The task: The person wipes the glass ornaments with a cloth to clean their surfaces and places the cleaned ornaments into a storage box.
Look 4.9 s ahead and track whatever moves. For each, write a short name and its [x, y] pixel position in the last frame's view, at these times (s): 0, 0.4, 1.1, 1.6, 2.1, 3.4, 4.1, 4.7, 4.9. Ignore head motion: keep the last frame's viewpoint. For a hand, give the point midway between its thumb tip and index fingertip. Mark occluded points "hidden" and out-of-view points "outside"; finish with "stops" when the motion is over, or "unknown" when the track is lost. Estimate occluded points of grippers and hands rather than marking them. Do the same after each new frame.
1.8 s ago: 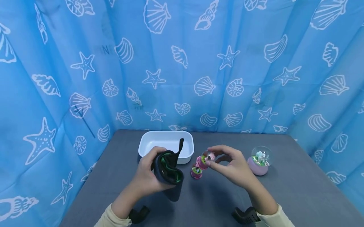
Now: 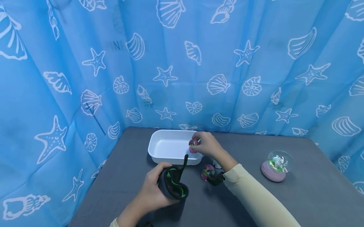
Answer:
black and green cloth: [173, 183] [173, 184] [174, 184] [175, 185] [175, 186] [177, 188] stops
left hand: [183, 180] [183, 181] [183, 181] [184, 182] [185, 183] [187, 185] stops
right hand: [195, 145] [194, 145] [195, 145] [195, 146] [198, 150] [211, 169] [211, 171] [210, 175] [209, 177]

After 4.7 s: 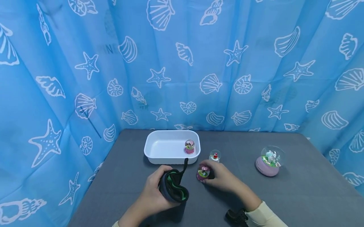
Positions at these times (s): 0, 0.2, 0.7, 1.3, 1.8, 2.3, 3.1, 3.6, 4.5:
small pink snow globe with figurine: [203, 173] [203, 173] [201, 173] [192, 176] [188, 180] [185, 182] stops
right hand: [205, 173] [204, 174] [203, 171] [200, 174] [197, 178] [194, 180] [192, 180] [193, 183] [193, 184]

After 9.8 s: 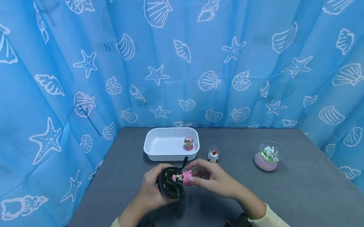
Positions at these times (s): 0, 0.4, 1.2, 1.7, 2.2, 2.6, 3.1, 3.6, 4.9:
black and green cloth: [170, 183] [174, 182] [188, 173] [185, 173] [185, 177] [185, 177] [185, 176] stops
small pink snow globe with figurine: [182, 178] [185, 176] [200, 168] [196, 166] stops
left hand: [182, 179] [186, 177] [200, 169] [197, 167] [198, 170] [198, 170] [197, 169] stops
right hand: [193, 174] [196, 171] [211, 162] [207, 168] [208, 171] [206, 169] [204, 166] [206, 168] [207, 169]

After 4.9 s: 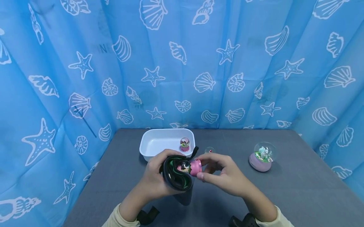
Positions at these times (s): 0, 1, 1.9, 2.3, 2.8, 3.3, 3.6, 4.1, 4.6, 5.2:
small pink snow globe with figurine: [191, 167] [205, 159] [201, 166] [197, 171] [198, 170] [197, 170] [195, 170] stops
right hand: [201, 168] [208, 153] [206, 165] [201, 168] [200, 170] [202, 166] [203, 164] [203, 164] [204, 170] [202, 172]

